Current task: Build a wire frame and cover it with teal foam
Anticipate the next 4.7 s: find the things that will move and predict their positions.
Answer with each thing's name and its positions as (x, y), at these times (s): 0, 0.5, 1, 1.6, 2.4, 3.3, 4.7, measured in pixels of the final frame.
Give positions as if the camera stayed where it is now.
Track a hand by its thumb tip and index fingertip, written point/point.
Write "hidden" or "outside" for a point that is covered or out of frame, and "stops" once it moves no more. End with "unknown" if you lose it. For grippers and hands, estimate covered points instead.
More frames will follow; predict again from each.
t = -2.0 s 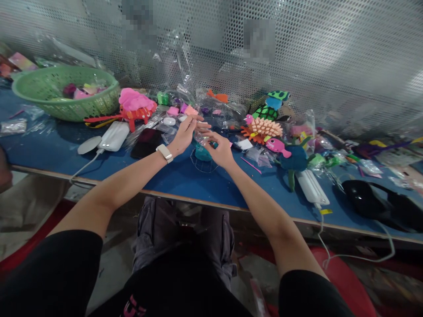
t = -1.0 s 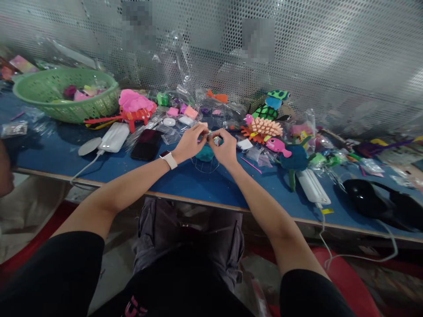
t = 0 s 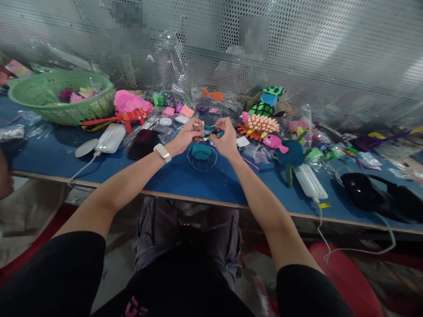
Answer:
small teal foam piece: (211, 130) (215, 131) (214, 133) (207, 137) (204, 145) (194, 134) (194, 143)
left hand: (202, 135)/(201, 128) (210, 130)/(204, 127) (206, 133)/(206, 135) (205, 135)/(203, 137) (207, 135)/(202, 136) (207, 128)/(199, 132) (207, 131)/(201, 135)
right hand: (205, 132)/(215, 127) (210, 134)/(209, 123) (210, 137)/(208, 130) (205, 140)/(207, 141) (205, 149)/(204, 146) (195, 129)/(200, 145) (198, 142)/(198, 147)

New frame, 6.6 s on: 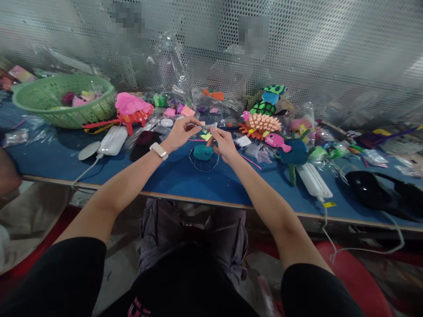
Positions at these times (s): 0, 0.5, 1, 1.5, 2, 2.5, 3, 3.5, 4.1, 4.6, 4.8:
small teal foam piece: (204, 129) (203, 126) (205, 129) (199, 128) (205, 127) (212, 131) (214, 140) (218, 138) (200, 128) (201, 130) (203, 135)
left hand: (202, 128)/(200, 127) (201, 129)/(198, 126) (201, 130)/(201, 126) (201, 129)/(198, 124) (203, 129)/(202, 125) (204, 129)/(202, 128) (210, 139)/(215, 138) (215, 143)/(219, 134) (208, 131)/(213, 123) (208, 134)/(211, 133) (208, 136)/(210, 138)
right hand: (208, 122)/(202, 130) (208, 122)/(207, 136) (212, 118)/(204, 129) (207, 122)/(198, 131) (213, 118)/(202, 126) (219, 118)/(207, 125) (215, 116)/(202, 123) (220, 114)/(209, 128) (216, 117)/(206, 136) (211, 124)/(211, 140) (211, 127)/(219, 145)

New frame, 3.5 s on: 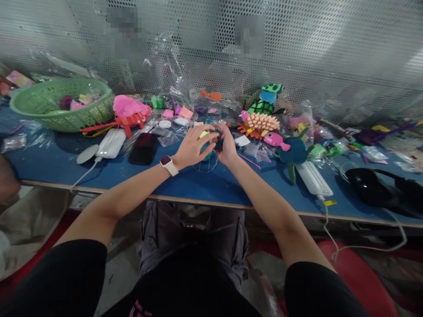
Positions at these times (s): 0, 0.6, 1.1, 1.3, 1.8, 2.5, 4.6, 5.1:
small teal foam piece: (216, 138) (198, 129) (199, 131) (201, 136) (192, 141) (199, 142) (217, 125) (205, 137)
left hand: (213, 143)/(217, 135) (206, 131)/(211, 123) (206, 134)/(209, 134) (206, 136)/(209, 138) (198, 142)/(208, 143) (200, 141)/(210, 140) (200, 147)/(195, 151) (201, 143)/(197, 149)
right hand: (218, 114)/(208, 129) (213, 118)/(205, 137) (209, 125)/(209, 141) (209, 128)/(218, 146) (206, 138)/(200, 151) (207, 130)/(204, 149) (218, 123)/(212, 122) (199, 139)/(199, 133)

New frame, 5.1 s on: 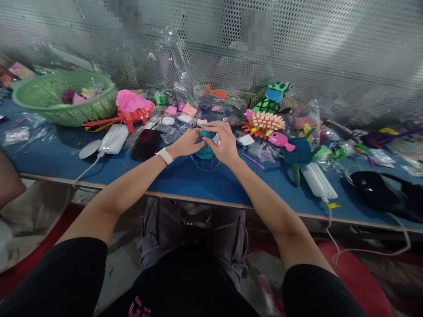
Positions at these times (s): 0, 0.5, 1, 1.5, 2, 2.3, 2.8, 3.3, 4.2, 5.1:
small teal foam piece: (208, 135) (216, 127) (215, 128) (215, 127) (226, 121) (208, 136) (208, 132) (210, 127) (210, 131) (194, 143)
right hand: (203, 137)/(203, 131) (214, 127)/(213, 125) (214, 127)/(212, 127) (215, 127)/(213, 126) (227, 119)/(223, 122) (204, 138)/(206, 138) (206, 135)/(207, 134) (212, 128)/(209, 125) (214, 127)/(209, 124) (193, 142)/(187, 137)

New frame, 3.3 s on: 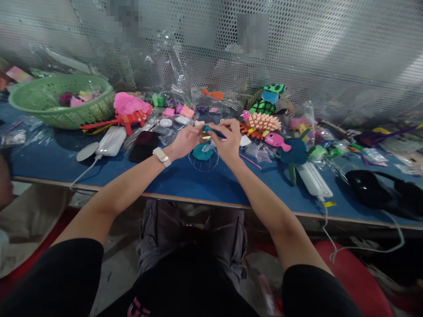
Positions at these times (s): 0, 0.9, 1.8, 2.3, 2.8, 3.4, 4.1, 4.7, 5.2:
small teal foam piece: (207, 129) (207, 132) (191, 144) (201, 132) (197, 133) (209, 142) (201, 135) (199, 137) (195, 134)
left hand: (200, 131)/(211, 130) (198, 118)/(221, 134) (206, 131)/(211, 133) (204, 126)/(207, 132) (201, 120)/(204, 128) (204, 133)/(208, 135) (201, 135)/(203, 136) (201, 137)/(202, 140) (199, 134)/(199, 138)
right hand: (210, 129)/(207, 126) (211, 128)/(207, 126) (191, 143)/(185, 138) (203, 134)/(196, 127) (212, 136)/(212, 129) (212, 146)/(211, 138) (205, 136)/(206, 137) stops

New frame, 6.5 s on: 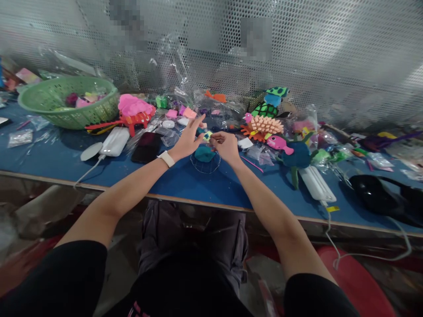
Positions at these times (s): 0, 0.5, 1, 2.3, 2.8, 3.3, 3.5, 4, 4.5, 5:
black foam animal figure with white tips: hidden hidden (152, 141) (152, 133) (171, 145) (168, 142) (164, 143) (159, 145) (169, 133) (207, 113)
left hand: (202, 133)/(208, 118) (207, 141)/(210, 125) (205, 143)/(206, 144) (209, 145)/(210, 144) unknown
right hand: (209, 139)/(209, 139) (209, 138)/(207, 134) (200, 139)/(202, 124) (163, 131)/(161, 130) (166, 139)/(162, 135) (172, 142)/(162, 130) (171, 142)/(161, 131) (170, 143)/(161, 130) (173, 130)/(170, 118) (209, 109)/(213, 98)

